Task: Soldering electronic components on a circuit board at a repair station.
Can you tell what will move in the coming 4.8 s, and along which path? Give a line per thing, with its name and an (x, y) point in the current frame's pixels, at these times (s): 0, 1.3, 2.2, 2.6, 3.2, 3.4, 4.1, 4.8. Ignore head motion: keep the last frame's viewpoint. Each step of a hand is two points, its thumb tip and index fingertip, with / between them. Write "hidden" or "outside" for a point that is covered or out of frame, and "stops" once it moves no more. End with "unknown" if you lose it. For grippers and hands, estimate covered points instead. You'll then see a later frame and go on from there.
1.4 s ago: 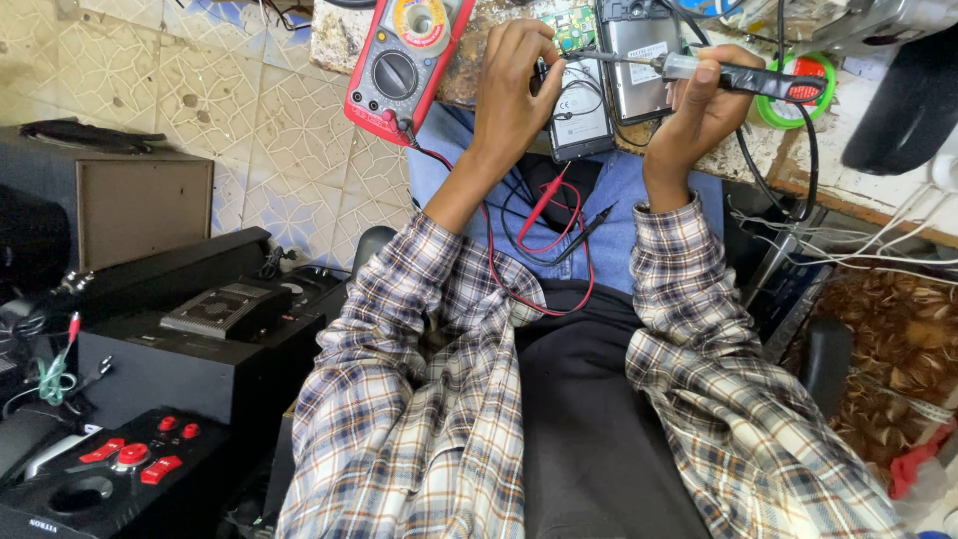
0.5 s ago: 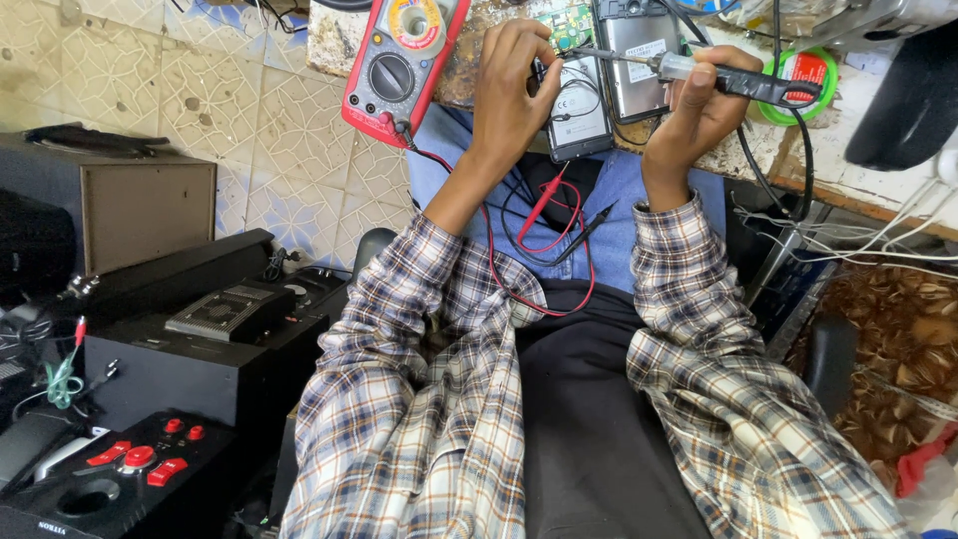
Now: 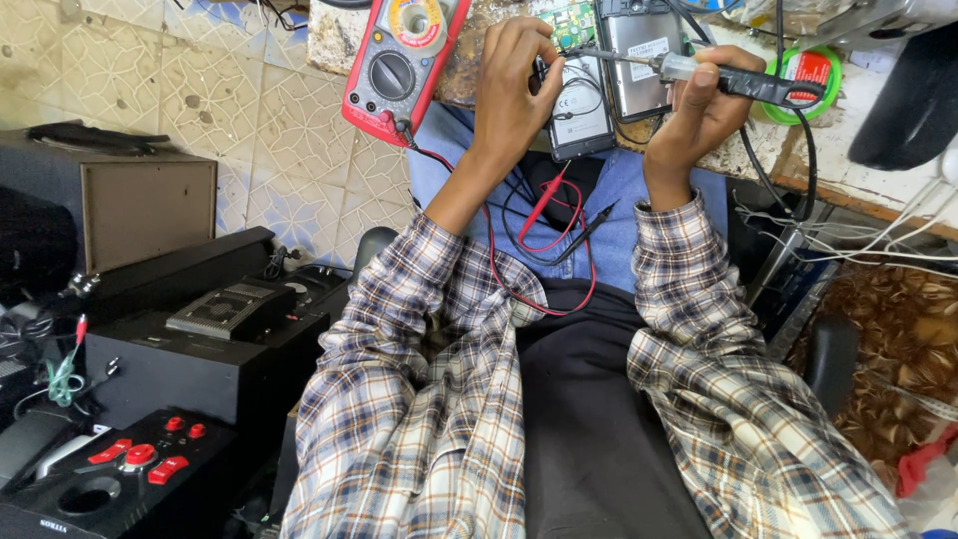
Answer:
soldering iron: (699, 70) (702, 79) (703, 80) (703, 80) (709, 84) (704, 82) (620, 91) (605, 91)
solder wire spool: (415, 18) (415, 18) (415, 18) (415, 18) (415, 18) (415, 18) (441, 29) (441, 32)
left hand: (557, 59)/(548, 65) (556, 60)/(549, 64) (556, 62)/(549, 65) (545, 66)/(551, 62) (505, 70)/(516, 57) (467, 43)/outside (458, 40)/(443, 20) (459, 44)/outside
right hand: (711, 73)/(703, 60) (716, 84)/(706, 67) (720, 84)/(708, 67) (722, 85)/(708, 69) (722, 88)/(709, 70) (719, 86)/(706, 69) (624, 107)/(612, 92) (606, 111)/(595, 96)

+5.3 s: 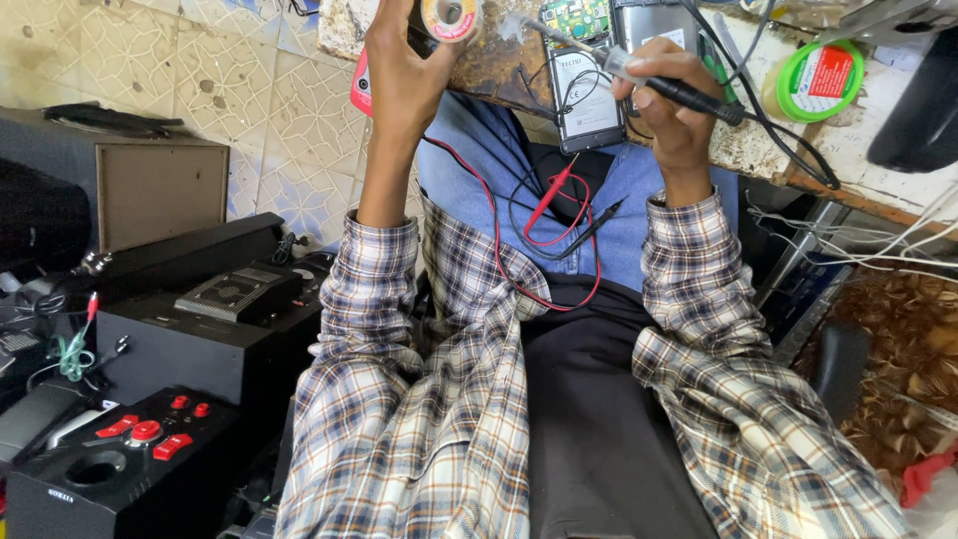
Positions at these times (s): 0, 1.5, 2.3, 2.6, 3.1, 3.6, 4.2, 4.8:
soldering iron: (635, 70) (717, 64) (718, 63) (715, 63) (716, 62) (717, 63) (735, 66) (731, 64)
left hand: (470, 27)/outside (539, 52)/(573, 31) stops
right hand: (638, 90)/(632, 72) (733, 62)/(717, 52) (737, 60)/(722, 54) (732, 58)/(717, 54) (732, 57)/(716, 54) (733, 57)/(717, 53) (759, 62)/(734, 59) (752, 59)/(732, 54)

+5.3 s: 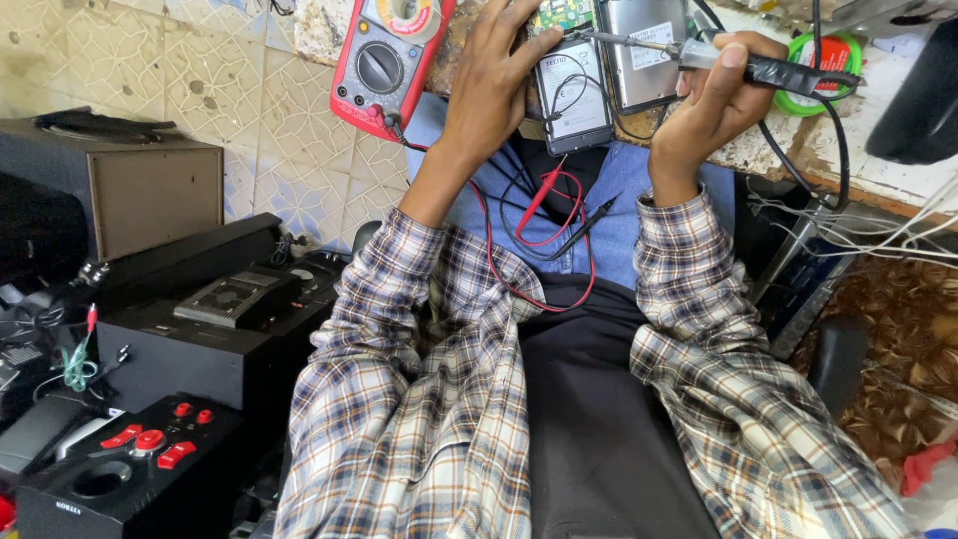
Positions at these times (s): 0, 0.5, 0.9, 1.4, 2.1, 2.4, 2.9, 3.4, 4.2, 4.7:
soldering iron: (717, 60) (717, 58) (719, 58) (730, 62) (576, 62) (555, 56) (555, 57) (593, 51) (722, 50) (721, 48)
left hand: (522, 54)/(554, 28) (520, 57)/(553, 31) (522, 55)/(554, 31) (527, 58)/(556, 30) (530, 58)/(554, 35) (527, 60)/(539, 47) (531, 55)/(540, 46) (532, 63)/(558, 30) stops
right hand: (741, 55)/(719, 53) (741, 56)/(716, 53) (742, 56)/(719, 53) (753, 60)/(726, 57) (577, 74)/(573, 55) (558, 66)/(555, 47) (557, 66)/(554, 45) (596, 58)/(595, 35) (742, 41)/(713, 49) (738, 39)/(710, 46)

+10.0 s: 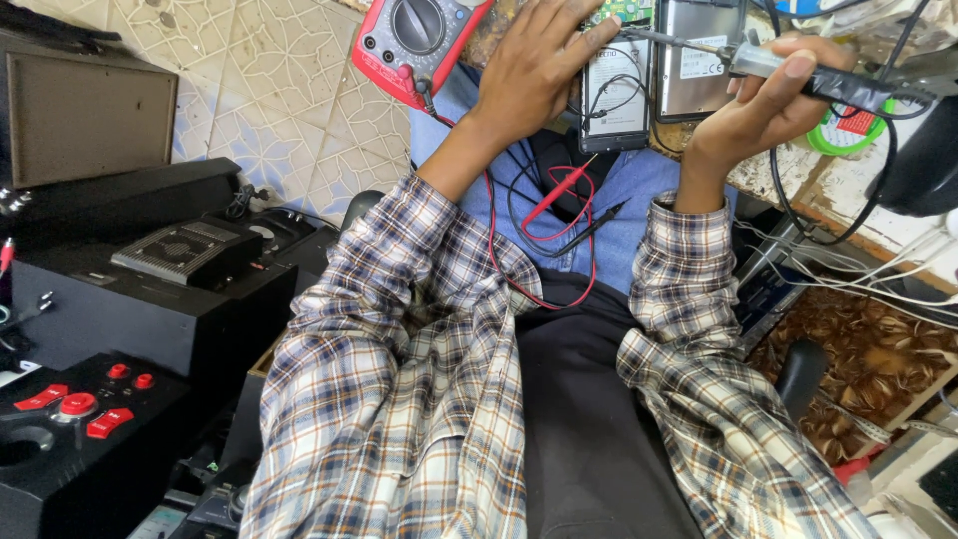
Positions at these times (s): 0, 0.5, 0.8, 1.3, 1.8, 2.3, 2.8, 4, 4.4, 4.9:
soldering iron: (781, 67) (810, 68) (808, 75) (792, 67) (790, 65) (796, 65) (822, 86) (809, 83) stops
left hand: (586, 43)/(611, 22) (583, 39)/(616, 17) (581, 44)/(616, 21) (582, 44)/(615, 18) (580, 41)/(615, 19) (583, 42)/(614, 19) (583, 44)/(618, 23) (562, 66)/(536, 73) (555, 75)/(537, 83) (579, 38)/(579, 53)
right hand: (808, 66)/(776, 60) (834, 67)/(798, 58) (837, 68)/(800, 66) (815, 63)/(786, 57) (815, 61)/(787, 52) (822, 62)/(791, 51) (846, 93)/(813, 76) (831, 84)/(808, 73) stops

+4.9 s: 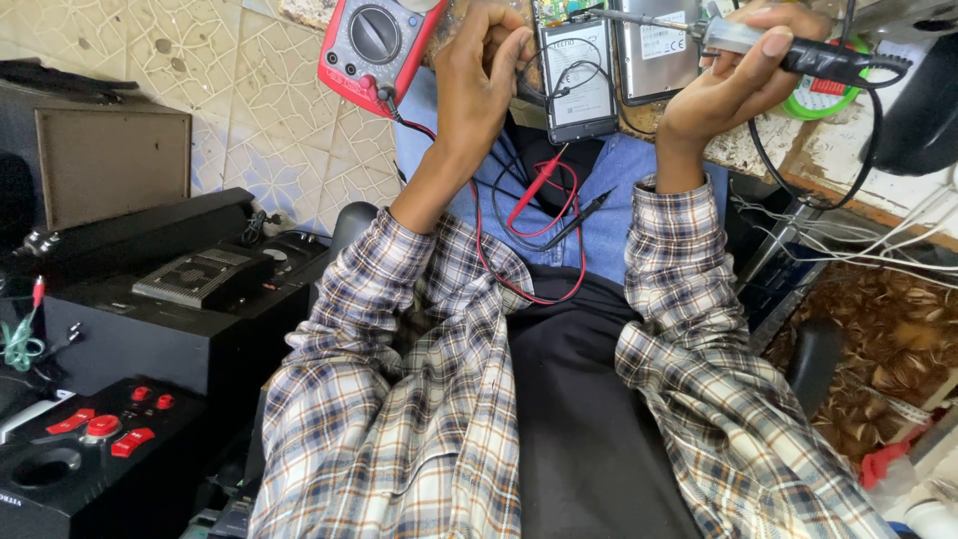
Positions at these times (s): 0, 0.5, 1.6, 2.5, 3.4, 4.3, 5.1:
soldering iron: (759, 43) (762, 42) (755, 36) (728, 33) stops
left hand: (522, 29)/(524, 43) (534, 29)/(543, 23) (561, 22)/(557, 27) stops
right hand: (781, 37)/(752, 30) (786, 33)/(757, 29) (775, 30)/(747, 25) (750, 28)/(722, 19) stops

